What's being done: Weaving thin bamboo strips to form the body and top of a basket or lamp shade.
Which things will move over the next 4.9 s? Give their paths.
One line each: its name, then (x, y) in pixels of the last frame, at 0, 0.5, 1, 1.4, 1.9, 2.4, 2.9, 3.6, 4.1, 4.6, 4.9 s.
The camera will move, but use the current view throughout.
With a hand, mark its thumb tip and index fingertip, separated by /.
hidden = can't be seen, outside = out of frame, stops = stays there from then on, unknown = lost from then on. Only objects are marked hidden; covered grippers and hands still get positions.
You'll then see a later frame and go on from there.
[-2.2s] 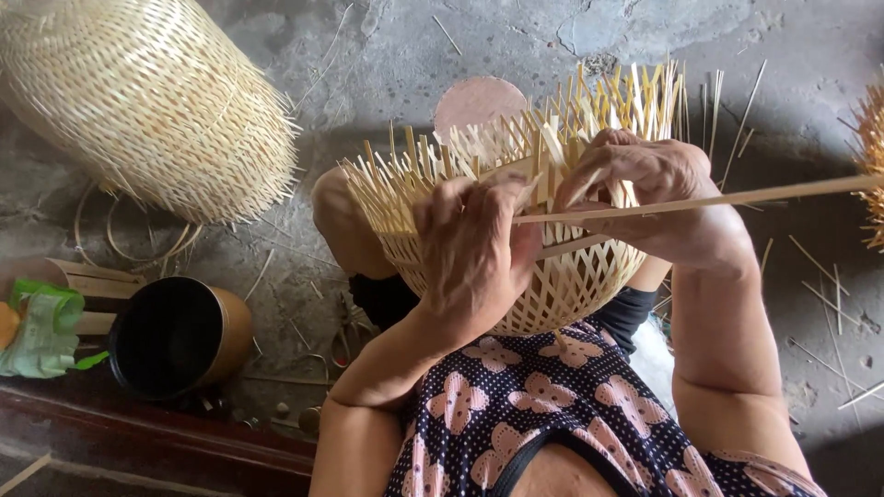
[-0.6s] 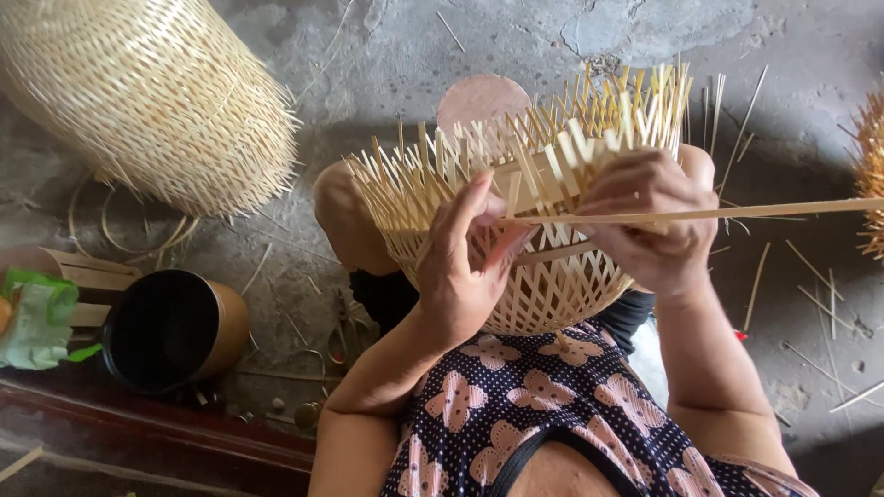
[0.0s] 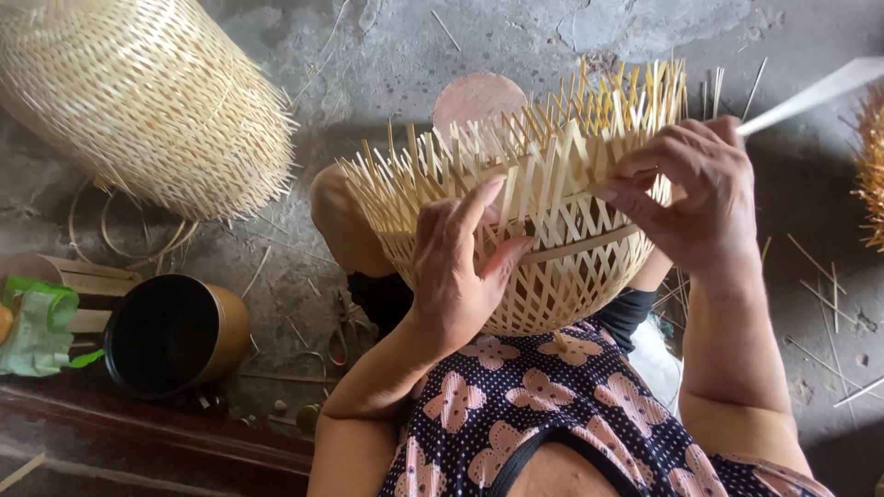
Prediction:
open-weave bamboo basket on a mold: (525, 225) (529, 227) (533, 223) (543, 221) (536, 214) (540, 218) (554, 222) (536, 222) (533, 229) stops
long thin bamboo strip: (711, 144) (672, 148) (677, 142) (676, 152) (686, 141) (729, 174) (822, 161) (777, 176) (752, 189) (731, 169) (727, 149)
left hand: (535, 243)/(488, 183) (534, 231)/(552, 227) (532, 232)/(548, 225) (524, 232)/(540, 232) (559, 234)/(562, 207) (555, 216)/(534, 147) (558, 211)/(549, 193) (561, 210)/(563, 198) (571, 227)/(566, 160) (567, 221)/(544, 141) (572, 238)/(539, 157)
right hand: (593, 185)/(628, 173) (595, 191)/(623, 186) (587, 184)/(618, 179) (583, 190)/(616, 188) (595, 182)/(625, 181) (662, 193)/(692, 188) (565, 201)/(575, 148) (624, 195)/(626, 180) (585, 206)/(586, 158) (610, 229)/(621, 225) (605, 191)/(631, 172)

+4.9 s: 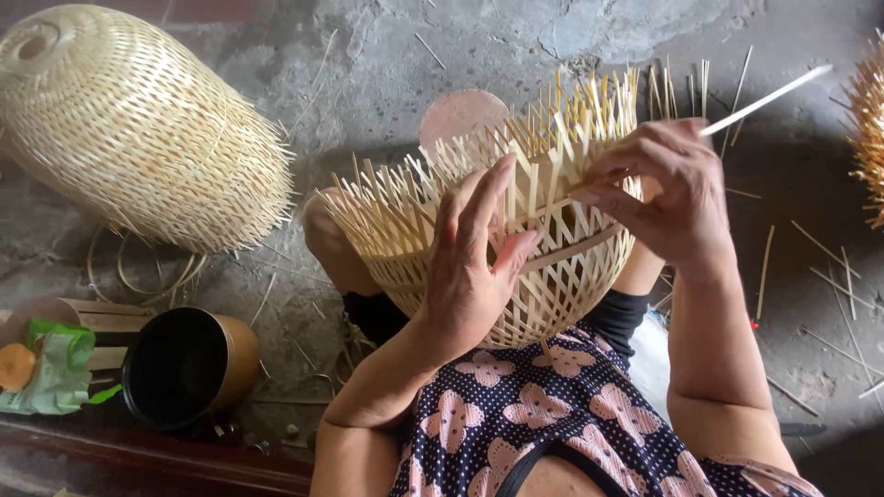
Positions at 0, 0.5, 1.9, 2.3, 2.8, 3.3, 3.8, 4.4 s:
long thin bamboo strip: (684, 142) (668, 132) (699, 149) (650, 150) (632, 160) (649, 179) (642, 168) (627, 176)
left hand: (546, 240)/(501, 166) (502, 241)/(469, 198) (514, 234)/(489, 224) (509, 233)/(477, 192) (493, 235)/(476, 227) (481, 242)/(458, 217) (481, 243)/(457, 236) (455, 246)/(440, 241)
right hand: (574, 192)/(596, 171) (587, 173)/(611, 159) (518, 210)/(523, 186) (516, 221)/(517, 208) (498, 228)/(499, 207) (492, 227)/(490, 196) (490, 241)/(489, 212) (554, 258)/(571, 225)

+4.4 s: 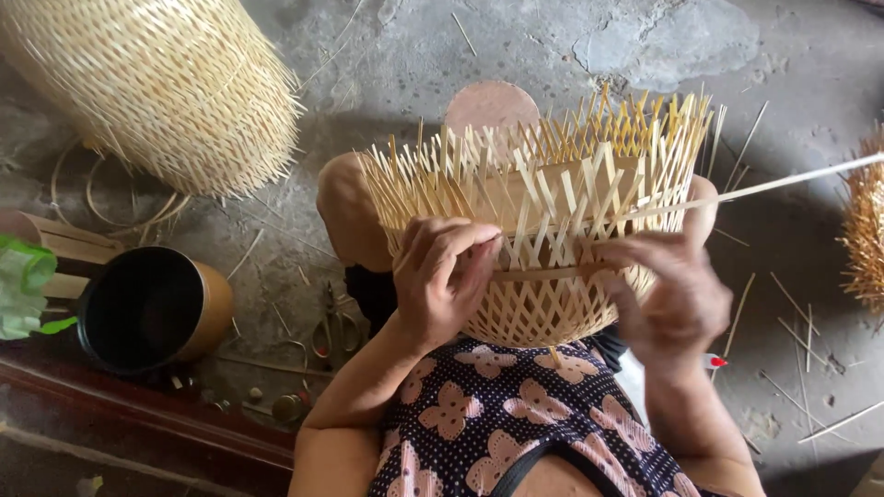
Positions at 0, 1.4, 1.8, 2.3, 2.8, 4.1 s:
open-weave bamboo basket on a mold: (532, 235) (529, 230) (530, 233) (551, 238) (545, 244) (554, 240)
long thin bamboo strip: (698, 203) (711, 187) (719, 204) (742, 230) (726, 233) (781, 179)
left hand: (496, 240)/(486, 232) (368, 205)/(370, 175) (361, 197)/(342, 166) (557, 244)/(532, 175) (568, 239)/(548, 164) (564, 233)/(574, 183)
right hand: (602, 271)/(630, 241) (703, 192)/(703, 151) (692, 206)/(704, 171) (593, 215)/(615, 167) (579, 235)/(606, 209) (618, 232)/(643, 191)

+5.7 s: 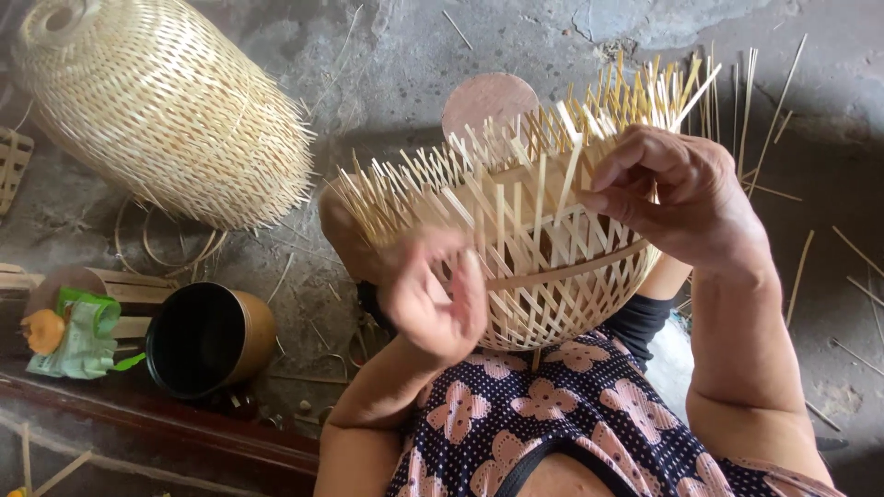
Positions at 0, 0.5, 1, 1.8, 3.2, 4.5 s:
open-weave bamboo basket on a mold: (517, 235) (519, 233) (519, 228) (534, 224) (579, 214) (502, 239)
long thin bamboo strip: (666, 134) (667, 136) (747, 145) (709, 220) hidden hidden
small white glue bottle with red nozzle: (760, 332) (760, 332) (760, 332) (760, 332) (751, 344) (707, 249)
left hand: (463, 250)/(422, 251) (541, 242)/(518, 209) (541, 243)/(528, 219) (538, 246)/(536, 223) (520, 235)/(511, 233) (525, 255)/(512, 236)
right hand: (586, 196)/(603, 189) (586, 196)/(591, 186) (582, 217)/(592, 212) (583, 225)/(598, 229) (723, 337)/(768, 354) (677, 269)/(703, 228)

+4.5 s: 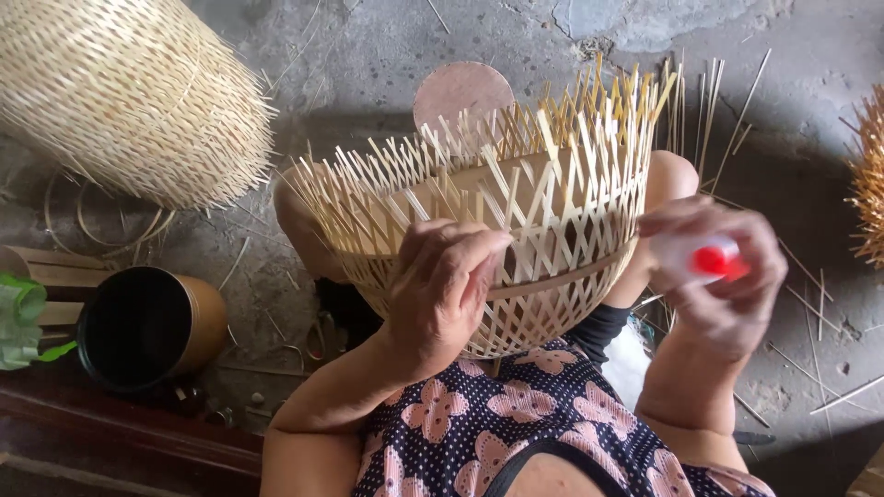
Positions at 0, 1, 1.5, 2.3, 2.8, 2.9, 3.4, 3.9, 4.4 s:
open-weave bamboo basket on a mold: (486, 235) (464, 230) (462, 224) (476, 222) (499, 217) (522, 208) (552, 243) (541, 228) (525, 212)
small white glue bottle with red nozzle: (691, 258) (611, 219) (596, 220) (805, 175) (727, 350) (714, 360) (694, 357) (699, 350) (697, 348)
left hand: (508, 252)/(497, 233) (509, 257)/(500, 240) (505, 255)/(492, 237) (513, 251)/(505, 233) (506, 251)/(499, 235) (506, 238)/(512, 230) (500, 241)/(494, 230) (511, 235)/(506, 228) (514, 238)/(513, 220)
right hand: (657, 275)/(687, 236) (602, 239)/(583, 188) (585, 233)/(570, 196) (767, 191)/(813, 173) (714, 335)/(740, 340) (708, 350)/(726, 355) (686, 349)/(705, 354) (687, 337)/(711, 343) (679, 337)/(706, 342)

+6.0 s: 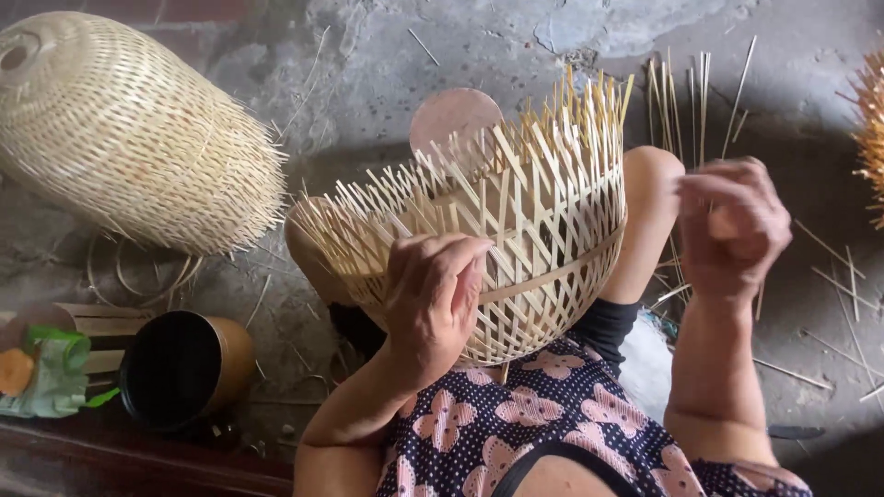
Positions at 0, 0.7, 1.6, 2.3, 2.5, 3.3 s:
open-weave bamboo basket on a mold: (477, 246) (462, 259) (459, 263) (463, 261) stops
left hand: (488, 257)/(479, 239) (489, 266)/(489, 240) (496, 284)/(487, 263) (475, 286)/(462, 271) (465, 281)/(465, 273) (479, 284)/(472, 272)
right hand: (680, 194)/(683, 186) (503, 236)/(498, 207) (476, 247)/(475, 222) (459, 243)/(462, 224) (462, 246)/(455, 216) (457, 250)/(459, 226)

